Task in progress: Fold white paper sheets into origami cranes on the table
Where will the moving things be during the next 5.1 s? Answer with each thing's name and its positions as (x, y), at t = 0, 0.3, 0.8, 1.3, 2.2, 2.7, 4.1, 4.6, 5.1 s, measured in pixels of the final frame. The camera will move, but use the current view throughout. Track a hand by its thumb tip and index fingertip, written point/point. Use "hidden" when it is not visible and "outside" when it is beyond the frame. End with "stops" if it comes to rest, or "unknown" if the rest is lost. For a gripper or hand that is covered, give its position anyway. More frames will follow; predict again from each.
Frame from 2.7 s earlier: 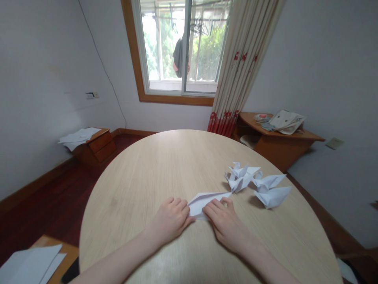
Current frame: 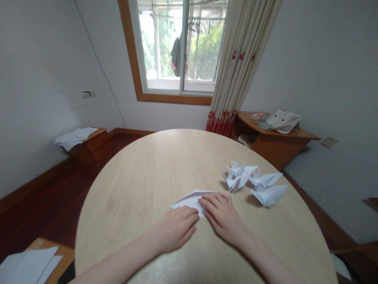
partly folded white paper sheet: (197, 203) (193, 200) (190, 198) (190, 198) (192, 203) (195, 207) stops
left hand: (195, 227)/(201, 221) (192, 220)/(193, 219) (189, 216)/(193, 216) (188, 217)/(193, 216) (191, 224)/(196, 224) (188, 219)/(192, 225) (190, 219)/(194, 203) (189, 218)/(193, 201) (196, 221)/(194, 202)
right hand: (207, 208)/(199, 204) (210, 209)/(199, 207) (207, 216)/(192, 209) (208, 217)/(193, 208) (209, 212)/(203, 215) (208, 213)/(198, 207) (202, 215)/(191, 200) (202, 215)/(191, 199) (199, 217)/(192, 199)

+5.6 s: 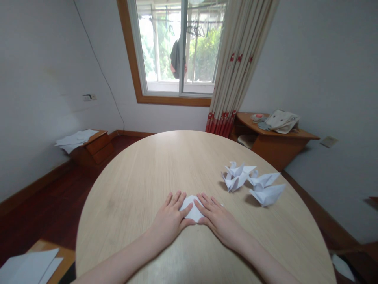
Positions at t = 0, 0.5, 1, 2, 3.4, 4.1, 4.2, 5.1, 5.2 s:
left hand: (193, 222)/(193, 204) (191, 215)/(193, 206) (191, 215)/(193, 207) (188, 212)/(191, 205) (192, 215)/(189, 210) (193, 220)/(189, 206) (192, 221)/(189, 206) (183, 210)/(191, 206) (181, 209)/(191, 206)
right hand: (197, 219)/(191, 202) (197, 214)/(191, 201) (198, 211)/(191, 200) (202, 211)/(192, 200) (202, 215)/(192, 206) (202, 218)/(193, 216) (204, 218)/(193, 218) (205, 215)/(189, 204) (204, 215)/(189, 204)

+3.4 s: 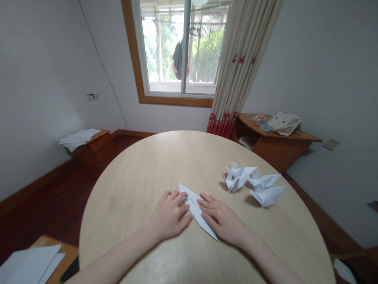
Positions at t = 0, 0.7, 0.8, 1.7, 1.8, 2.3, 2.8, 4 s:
left hand: (192, 214)/(190, 209) (193, 219)/(189, 205) (193, 220)/(190, 205) (183, 209)/(191, 205) (182, 208)/(192, 205) (185, 209)/(194, 210) (195, 220)/(193, 216) (193, 214)/(193, 215)
right hand: (203, 214)/(193, 205) (202, 218)/(193, 216) (204, 218)/(194, 217) (205, 215)/(189, 203) (204, 215)/(189, 204) (201, 218)/(190, 209) (201, 218)/(193, 215) (200, 211)/(197, 214)

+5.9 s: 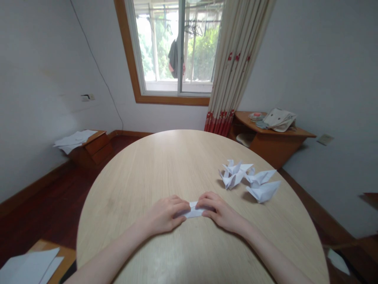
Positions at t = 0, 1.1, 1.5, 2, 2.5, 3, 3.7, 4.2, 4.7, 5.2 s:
left hand: (186, 217)/(193, 213) (188, 216)/(193, 215) (187, 215)/(193, 216) (187, 212)/(191, 215) (186, 209)/(188, 211) (185, 207)/(182, 205) (188, 213)/(183, 207) (188, 207)/(191, 205) (192, 216)/(189, 213) (192, 214)/(189, 217)
right hand: (203, 211)/(196, 211) (197, 213)/(195, 213) (196, 213)/(196, 213) (198, 210)/(192, 214) (195, 206)/(193, 210) (197, 206)/(194, 205) (198, 207)/(195, 207) (200, 206)/(195, 209) (199, 212)/(195, 217) (196, 212)/(194, 218)

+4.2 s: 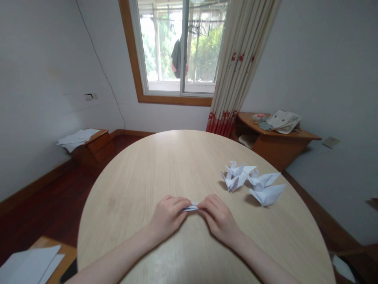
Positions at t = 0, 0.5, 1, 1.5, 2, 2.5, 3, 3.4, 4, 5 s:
partly folded white paper sheet: (193, 207) (192, 211) (192, 211) (193, 213) (193, 218) (194, 215) (193, 214) (192, 208) (191, 208) (192, 215)
left hand: (190, 209)/(192, 207) (193, 218)/(190, 215) (193, 216)/(190, 219) (192, 214)/(190, 216) (187, 219)/(190, 214) (190, 214)/(192, 216) (186, 219)/(192, 212) (189, 217)/(191, 206) (187, 217)/(188, 204) (186, 208)/(190, 208)
right hand: (202, 208)/(197, 211) (201, 214)/(196, 219) (198, 214)/(195, 220) (197, 213)/(194, 219) (199, 210)/(195, 217) (201, 211)/(195, 213) (207, 224)/(192, 208) (195, 220)/(187, 203) (192, 225)/(191, 201) (199, 222)/(189, 212)

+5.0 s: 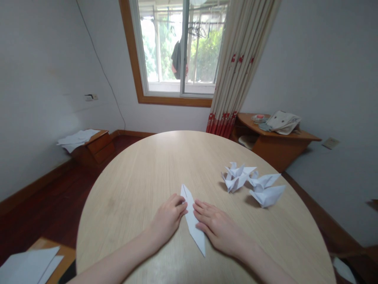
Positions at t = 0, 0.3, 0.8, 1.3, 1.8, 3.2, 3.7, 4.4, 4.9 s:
partly folded white paper sheet: (192, 216) (191, 218) (192, 218) (192, 221) (192, 222) (191, 222) (194, 219) (203, 220) (196, 220)
left hand: (186, 209)/(190, 208) (184, 211)/(190, 211) (184, 220)/(191, 210) (188, 213)/(188, 211) (186, 211)/(188, 194) (189, 214)/(191, 211) (191, 211)/(192, 208) (192, 211)/(198, 213) (194, 211)/(190, 201)
right hand: (198, 223)/(189, 213) (203, 220)/(190, 216) (199, 220)/(190, 215) (198, 214)/(195, 219) (198, 211)/(193, 194) (194, 218)/(188, 202) (197, 211)/(198, 202) (198, 208)/(203, 216) (199, 210)/(196, 216)

